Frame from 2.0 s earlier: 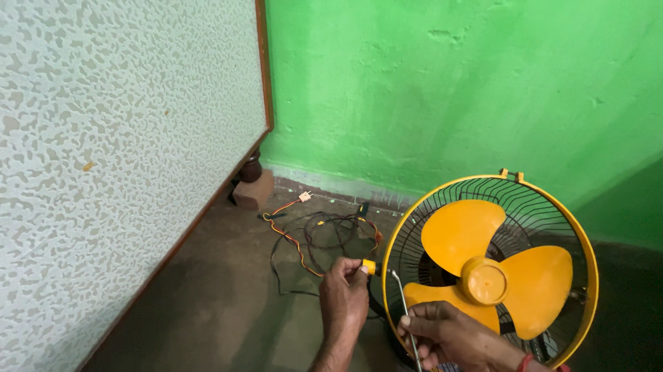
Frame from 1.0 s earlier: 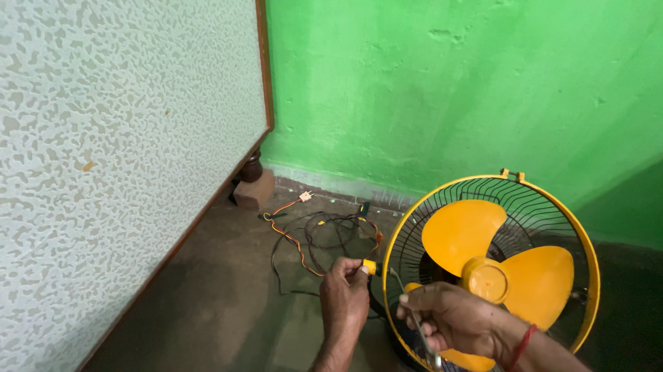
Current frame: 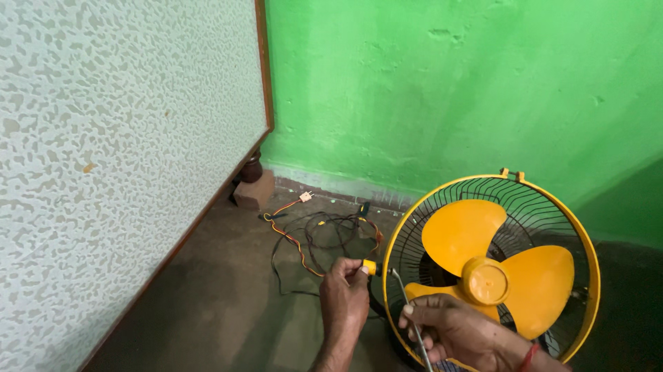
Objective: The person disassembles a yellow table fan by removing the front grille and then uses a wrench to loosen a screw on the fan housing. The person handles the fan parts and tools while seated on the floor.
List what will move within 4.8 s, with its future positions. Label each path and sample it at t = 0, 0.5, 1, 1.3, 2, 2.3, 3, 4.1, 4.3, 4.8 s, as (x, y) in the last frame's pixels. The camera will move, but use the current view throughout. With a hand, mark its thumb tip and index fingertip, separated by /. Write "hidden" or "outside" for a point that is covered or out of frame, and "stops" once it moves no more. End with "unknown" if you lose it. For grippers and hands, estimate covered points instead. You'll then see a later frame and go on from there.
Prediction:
silver metal ring wrench: (413, 322) (419, 314) (416, 306) (409, 316) (406, 323) (408, 323) (415, 315) (407, 323) (400, 323) (407, 325)
right hand: (408, 310)/(407, 326) (407, 296)/(409, 313) (407, 289)/(409, 309) (400, 297)/(402, 312) (400, 322)/(402, 334) (402, 316)/(402, 331) (406, 298)/(407, 312) (398, 304)/(401, 320) (393, 321)/(396, 336) (401, 323)/(403, 337)

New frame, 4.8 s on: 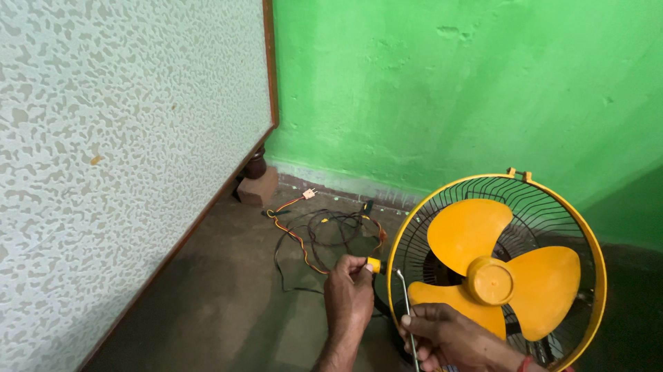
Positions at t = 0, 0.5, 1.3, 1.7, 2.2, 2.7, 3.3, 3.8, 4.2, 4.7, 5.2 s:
right hand: (405, 321)/(406, 335) (410, 301)/(412, 319) (405, 300)/(406, 316) (399, 322)/(402, 337) (403, 322)/(406, 339) (409, 300)/(411, 317) (404, 296)/(408, 313) (400, 323)/(407, 340) (404, 317)/(409, 335) (409, 298)/(410, 314) (397, 317)/(400, 333)

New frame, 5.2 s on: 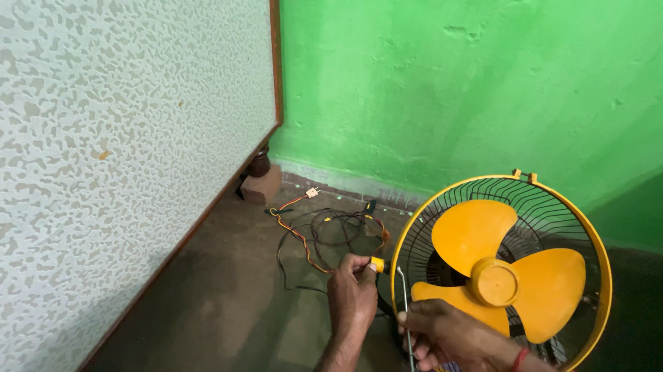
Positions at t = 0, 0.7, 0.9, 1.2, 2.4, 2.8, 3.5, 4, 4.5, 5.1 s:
silver metal ring wrench: (407, 320) (412, 322) (416, 321) (421, 316) (417, 322) (423, 319) (407, 324) (415, 320) (422, 318) (408, 320)
right hand: (402, 317)/(404, 333) (406, 319)/(409, 336) (411, 309)/(413, 327) (413, 294)/(414, 312) (411, 313)/(414, 330) (414, 300)/(416, 316) (403, 326)/(407, 341) (410, 315)/(413, 332) (413, 297)/(419, 315) (404, 321)/(407, 335)

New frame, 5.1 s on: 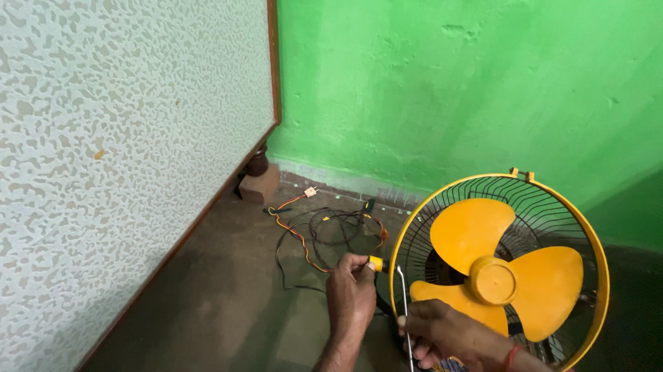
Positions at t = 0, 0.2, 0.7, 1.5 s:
right hand: (401, 322)/(405, 335) (402, 322)/(409, 337) (407, 315)/(412, 334) (409, 305)/(413, 324)

